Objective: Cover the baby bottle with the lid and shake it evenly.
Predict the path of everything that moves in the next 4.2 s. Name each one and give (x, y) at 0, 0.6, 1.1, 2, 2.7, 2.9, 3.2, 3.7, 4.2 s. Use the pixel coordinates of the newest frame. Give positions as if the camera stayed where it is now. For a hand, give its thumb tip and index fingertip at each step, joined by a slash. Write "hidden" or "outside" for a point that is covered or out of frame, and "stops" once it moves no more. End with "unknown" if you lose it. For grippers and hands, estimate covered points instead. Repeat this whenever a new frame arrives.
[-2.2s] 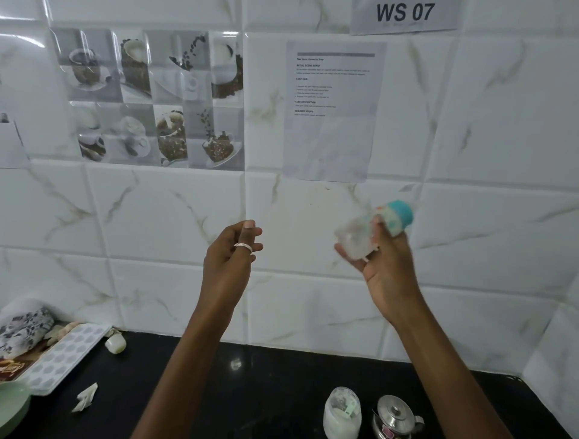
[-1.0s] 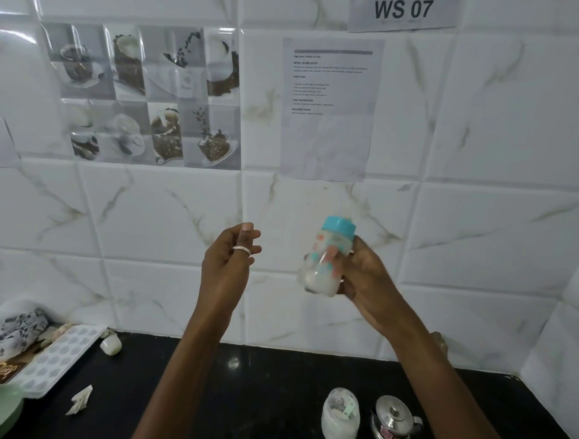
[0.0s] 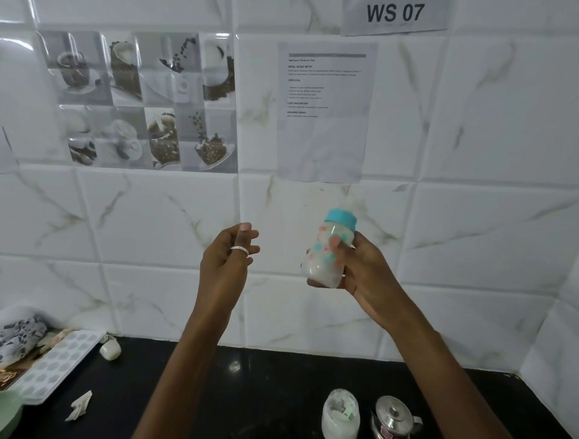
baby bottle with blue collar: (330, 248) (377, 210) (325, 250) (358, 221) (335, 240) (370, 215) (353, 231) (355, 228) (333, 253)
right hand: (333, 238)/(325, 233) (379, 199)/(368, 197) (320, 241)/(321, 232) (359, 207)/(352, 208) (332, 226)/(330, 223) (376, 201)/(359, 202) (358, 217)/(347, 213) (354, 216)/(348, 215) (331, 247)/(333, 231)

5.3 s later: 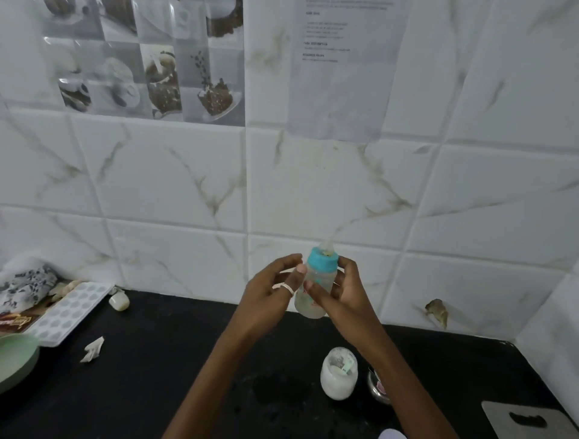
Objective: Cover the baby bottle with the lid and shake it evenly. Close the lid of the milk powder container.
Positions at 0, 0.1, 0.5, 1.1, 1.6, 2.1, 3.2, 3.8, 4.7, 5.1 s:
baby bottle with blue collar: (318, 281) (314, 292) (292, 332) (280, 358) stops
round pale lavender lid: (392, 435) (392, 435) (392, 435) (392, 435) (392, 435) (392, 435) (392, 435) outside (349, 352) (340, 358)
left hand: (301, 267)/(303, 253) (307, 284)/(308, 268) (298, 341)/(289, 314) (281, 372)/(277, 344) (278, 375)/(276, 347) (278, 384)/(262, 355) outside/(339, 428) outside/(335, 427) (356, 391)/(323, 341) (350, 391)/(335, 353)
right hand: (305, 282)/(324, 257) (300, 292)/(320, 267) (283, 344)/(298, 316) (275, 371)/(285, 345) (275, 374)/(286, 347) (279, 386)/(302, 358) outside/(389, 425) outside/(388, 423) (347, 369)/(341, 333) (348, 372)/(329, 344)

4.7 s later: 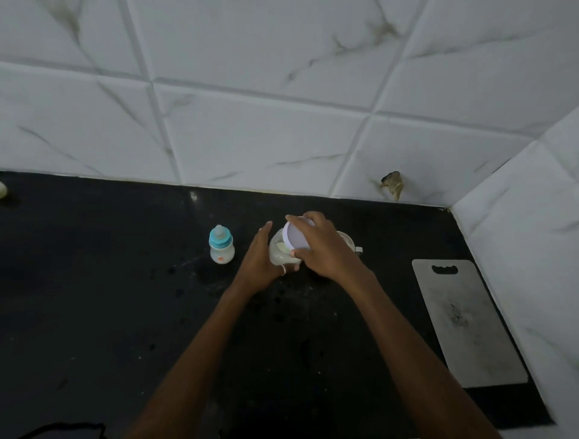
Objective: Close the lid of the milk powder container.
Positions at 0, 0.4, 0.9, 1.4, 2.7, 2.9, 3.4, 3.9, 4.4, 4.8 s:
round pale lavender lid: (297, 234) (288, 240) (287, 242) (287, 244) (284, 237) (283, 236) (287, 243) (285, 242) (283, 237) (287, 242)
left hand: (302, 269)/(269, 223) (297, 268)/(283, 233) (297, 267)/(281, 234) (296, 267)/(282, 233) (289, 264)/(280, 232) (288, 263)/(279, 234) (295, 265)/(283, 233) (292, 266)/(279, 233) stops
right hand: (294, 251)/(289, 214) (296, 252)/(276, 226) (297, 250)/(273, 231) (294, 255)/(272, 235) (272, 239)/(290, 223) (270, 234)/(294, 223) (298, 254)/(264, 227) (280, 254)/(277, 229) (269, 239)/(295, 226) (292, 261)/(271, 224)

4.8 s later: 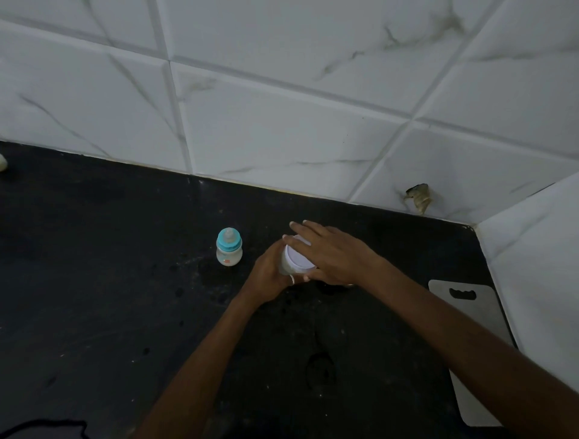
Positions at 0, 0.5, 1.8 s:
right hand: (304, 274)/(286, 232) (292, 264)/(294, 229) (286, 254)/(304, 228)

